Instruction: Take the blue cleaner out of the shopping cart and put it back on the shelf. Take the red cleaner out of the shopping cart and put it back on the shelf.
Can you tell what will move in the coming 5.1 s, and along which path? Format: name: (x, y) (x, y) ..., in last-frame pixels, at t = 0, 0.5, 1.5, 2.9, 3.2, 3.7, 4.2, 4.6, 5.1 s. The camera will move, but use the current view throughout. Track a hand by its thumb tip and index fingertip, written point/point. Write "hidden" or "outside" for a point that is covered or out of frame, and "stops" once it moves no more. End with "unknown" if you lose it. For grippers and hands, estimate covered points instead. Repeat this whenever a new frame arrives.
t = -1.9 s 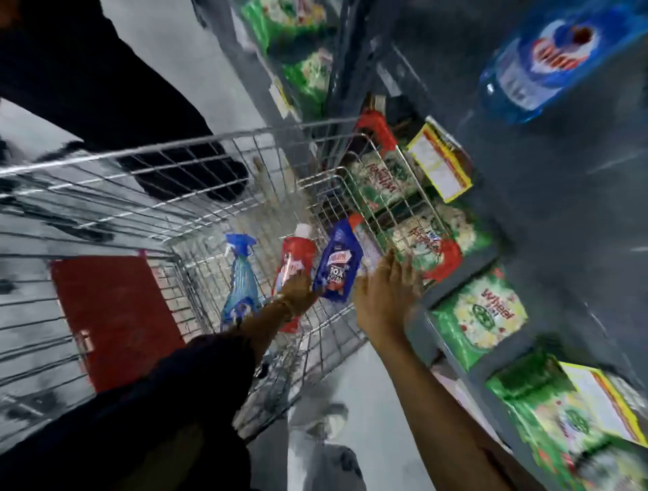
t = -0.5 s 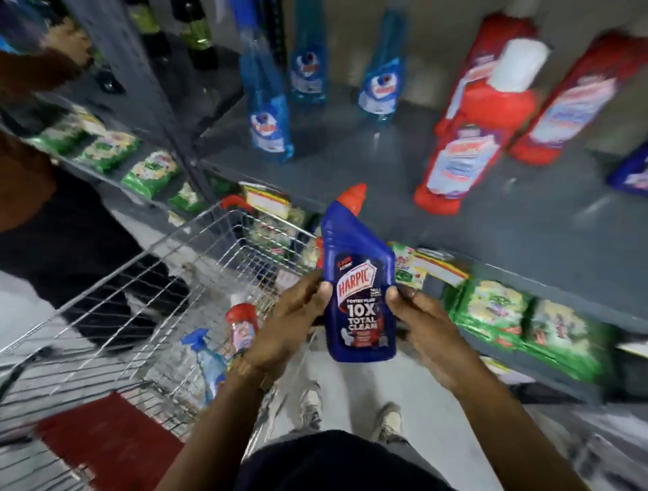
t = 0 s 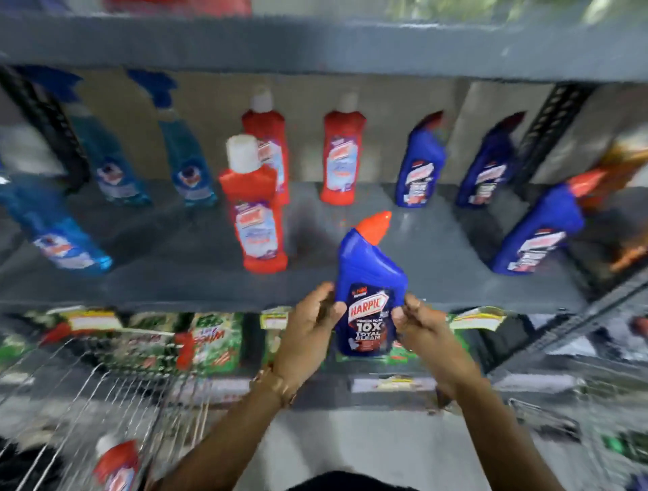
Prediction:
blue Harpic toilet cleaner bottle: (369, 291) (449, 225) hidden hidden (441, 238) stops
red Harpic bathroom cleaner bottle: (117, 468) (116, 475) (112, 490) (142, 391) (246, 365) (328, 249) (354, 211) (357, 214) (369, 217)
left hand: (344, 303)/(350, 291) (423, 236)/(423, 227) (77, 490)/(77, 485) (64, 433)/(104, 407) (201, 390)/(220, 371) (305, 269)/(315, 253) (339, 230)/(340, 218) (338, 237)/(338, 223) (122, 386)/(132, 375)
right hand: (391, 312)/(380, 307) (462, 242)/(455, 228) (101, 440)/(107, 439) (136, 402)/(135, 404) (258, 384)/(250, 382) (348, 278)/(333, 273) (370, 236)/(363, 223) (370, 242)/(368, 228) (152, 404)/(152, 389)

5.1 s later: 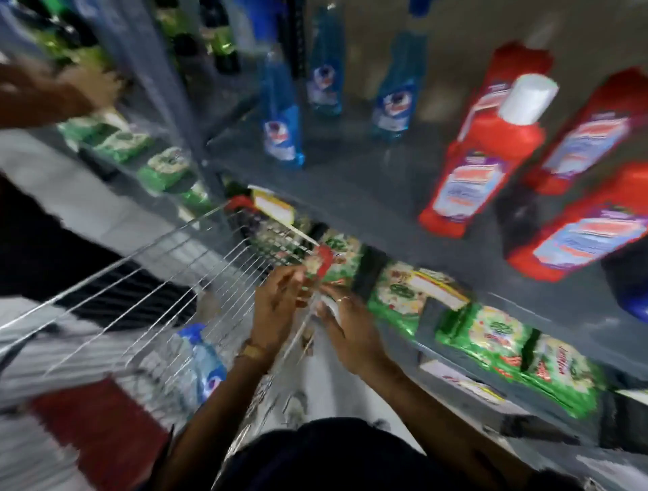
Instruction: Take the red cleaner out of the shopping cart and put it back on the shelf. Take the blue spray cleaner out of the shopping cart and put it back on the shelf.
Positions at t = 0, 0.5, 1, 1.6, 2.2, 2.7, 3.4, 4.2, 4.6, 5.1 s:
blue Harpic toilet cleaner bottle: (638, 302) (638, 302) (638, 302) (638, 302) (638, 302) (638, 302) (638, 302) (638, 302) (638, 302) outside
red Harpic bathroom cleaner bottle: (587, 231) (587, 231) (587, 231) (587, 231) (587, 231) (587, 231) (587, 231) (604, 220) stops
blue Colin spray bottle: (207, 366) (205, 368) (212, 367) (239, 285) (352, 254) (379, 132) (386, 119) (374, 128) stops
left hand: (301, 275)/(310, 271) (215, 382)/(207, 388) (225, 378)/(204, 379) (225, 304)/(234, 286) (329, 261)/(341, 249) (350, 158)/(355, 130) (400, 178)/(355, 134) (392, 188)/(348, 137) (482, 238)/(416, 165) (470, 233)/(428, 183)
right hand: (319, 302)/(316, 289) (245, 340)/(257, 345) (250, 341)/(258, 347) (261, 302)/(252, 303) (372, 280)/(360, 276) (385, 176)/(384, 165) (485, 246)/(512, 256) (509, 248)/(567, 255) (617, 288)/outside (631, 294)/outside

